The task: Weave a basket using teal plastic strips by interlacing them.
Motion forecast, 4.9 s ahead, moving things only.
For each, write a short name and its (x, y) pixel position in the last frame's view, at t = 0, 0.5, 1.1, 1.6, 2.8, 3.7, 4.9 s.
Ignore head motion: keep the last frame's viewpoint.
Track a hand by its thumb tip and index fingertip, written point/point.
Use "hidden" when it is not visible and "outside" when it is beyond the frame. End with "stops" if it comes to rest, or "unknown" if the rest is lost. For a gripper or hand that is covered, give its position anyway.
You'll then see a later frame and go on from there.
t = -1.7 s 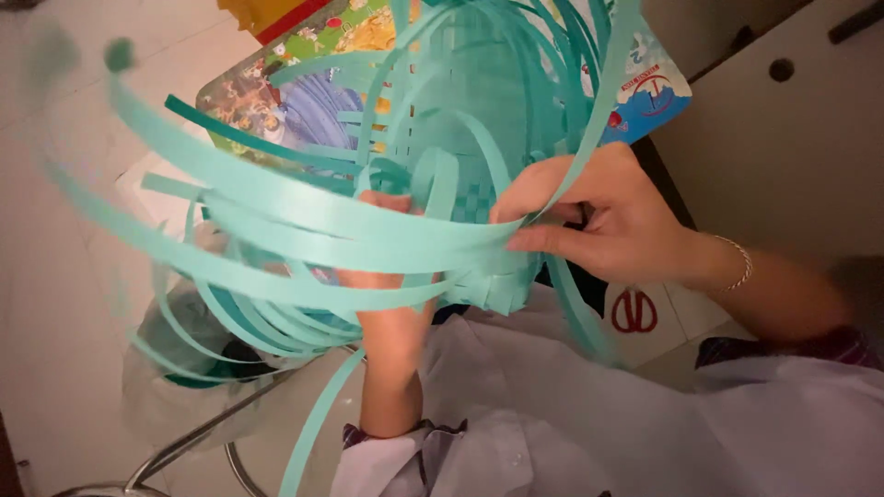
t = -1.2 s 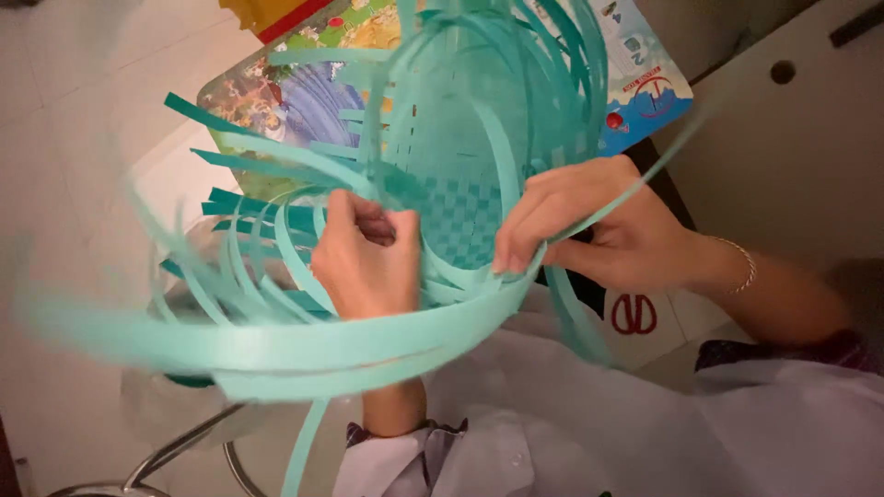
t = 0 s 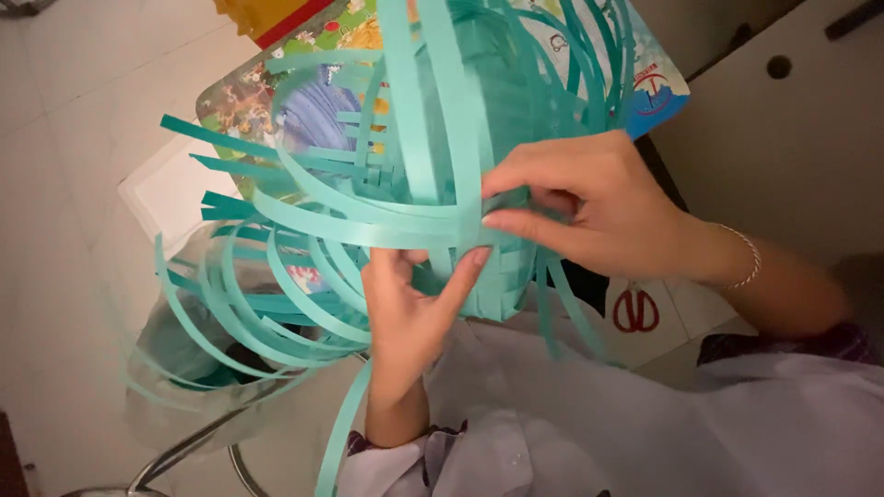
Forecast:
teal woven plastic-strip basket: (463, 177) (464, 174) (459, 179) (465, 178) (479, 173) (475, 192) (489, 182)
left hand: (479, 253)/(425, 231) (464, 255)/(408, 289) (462, 250)/(444, 278) (446, 260)/(428, 285) (479, 279)/(462, 276) (466, 279)/(487, 264) (489, 288)/(452, 246)
right hand: (486, 219)/(486, 207) (504, 177)/(505, 167) (488, 221)/(490, 204) (508, 224)/(496, 209) (489, 270)/(504, 248) (484, 271)/(507, 238) (506, 259)/(503, 254)

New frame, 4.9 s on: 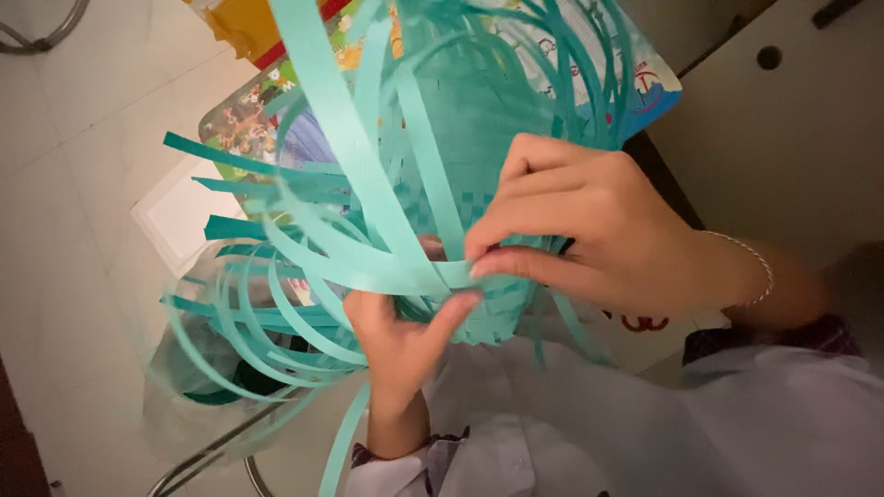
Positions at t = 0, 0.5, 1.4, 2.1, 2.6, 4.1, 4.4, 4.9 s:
teal woven plastic-strip basket: (463, 193) (472, 200) (444, 184) (440, 194) (452, 202) (450, 206) (454, 207) (470, 205)
left hand: (471, 295)/(435, 255) (472, 292)/(462, 285) (406, 266)/(423, 258) (412, 253)/(398, 244) (438, 271)/(432, 260) (385, 288)/(364, 292) (381, 282)/(335, 238) (403, 287)/(412, 278)
right hand: (475, 268)/(474, 263) (498, 165)/(508, 186) (458, 239)/(448, 234) (491, 278)/(504, 278) (427, 250)/(420, 197) (396, 249)/(414, 221) (428, 288)/(491, 288) (693, 198)/(679, 208)

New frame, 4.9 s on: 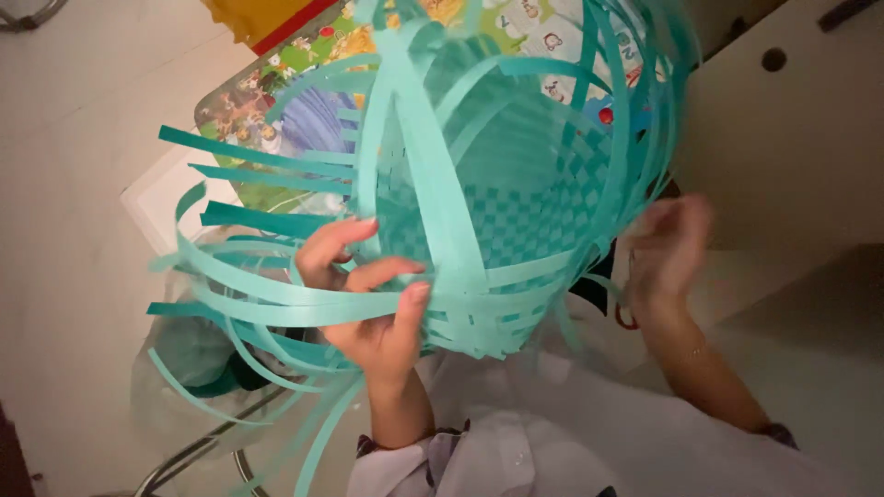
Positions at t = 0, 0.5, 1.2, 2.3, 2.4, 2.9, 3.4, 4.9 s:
teal woven plastic-strip basket: (483, 193) (451, 199) (375, 173) (385, 170) (390, 164) (395, 158) (422, 133) (419, 123)
left hand: (416, 274)/(421, 267) (473, 422)/(470, 370) (390, 273)/(384, 290) (380, 321)/(307, 295) (414, 395)/(395, 344) (408, 286)/(373, 243) (430, 239)/(411, 225) (451, 184)/(445, 188)
right hand: (700, 195)/(684, 205) (596, 214)/(570, 216) (489, 258)/(490, 241) (438, 263)/(441, 242) (438, 252)/(439, 234) (449, 254)/(453, 225) (532, 237)/(540, 218) (468, 215)/(485, 187)

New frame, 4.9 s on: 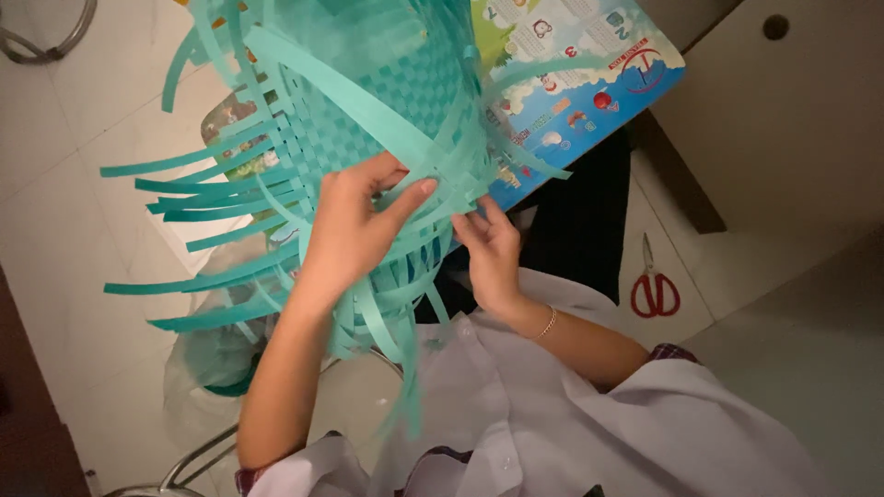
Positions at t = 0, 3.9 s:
teal woven plastic-strip basket: (387, 131) (400, 150)
right hand: (453, 216)/(471, 186) (736, 486)/outside

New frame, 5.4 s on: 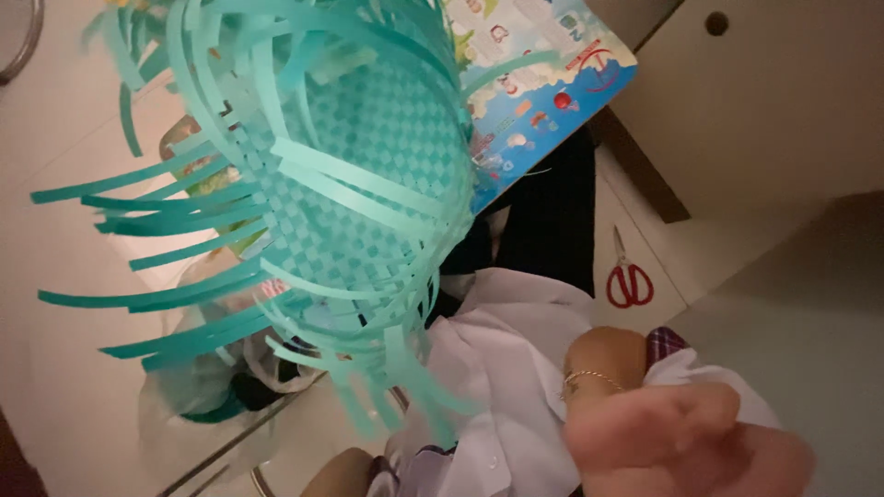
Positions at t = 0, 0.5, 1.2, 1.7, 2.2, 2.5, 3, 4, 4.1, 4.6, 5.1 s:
teal woven plastic-strip basket: (356, 173) (356, 173) (332, 152) (242, 130) (218, 156) (236, 162) (231, 216) (231, 231) (226, 228) (228, 232) (220, 247)
right hand: (652, 368)/(692, 448) (674, 389)/(660, 409) (465, 169)/(460, 115) (359, 211)/(346, 197) (305, 211)/(241, 172) (330, 231)/(291, 183) (340, 305)/(346, 234) (307, 270)/(309, 226) (303, 279)/(307, 246) (315, 318)/(331, 285) (309, 316)/(340, 302)

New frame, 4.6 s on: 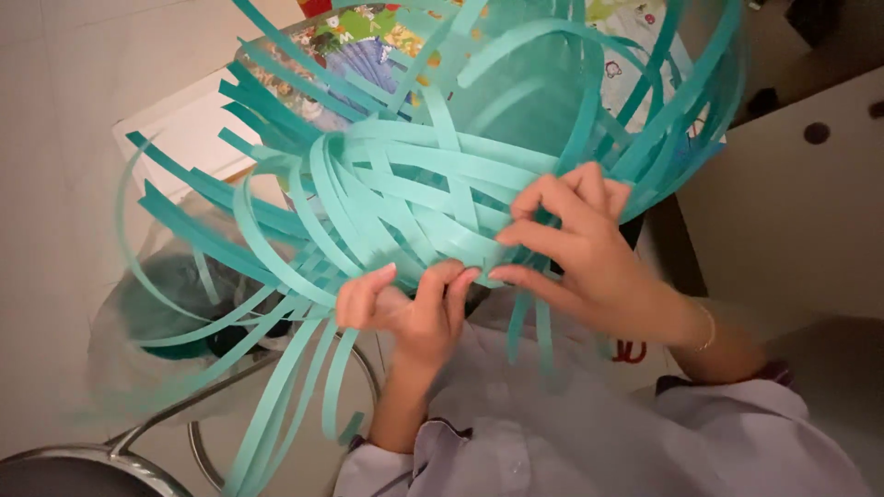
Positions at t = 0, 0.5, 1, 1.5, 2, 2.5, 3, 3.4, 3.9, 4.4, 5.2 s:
teal woven plastic-strip basket: (456, 159) (444, 169) (441, 172) (448, 166) (453, 164) (453, 163) (454, 164) (454, 167) (461, 162) (467, 160) (458, 167)
left hand: (475, 283)/(458, 280) (486, 292)/(451, 287) (456, 307)/(452, 280) (476, 273)/(397, 234) (472, 279)/(407, 291) (468, 270)/(417, 298) (474, 261)/(452, 280) (451, 267)/(404, 254) (444, 257)/(437, 259) (462, 237)/(453, 239) (489, 266)/(458, 281)
right hand: (489, 275)/(504, 248) (483, 272)/(506, 267) (477, 260)/(510, 255) (485, 267)/(517, 264) (488, 265)/(507, 256) (481, 241)/(499, 251) (481, 248)/(504, 254) (475, 242)/(505, 238) (479, 238)/(511, 235) (480, 249)/(512, 245) (504, 255)/(498, 247)

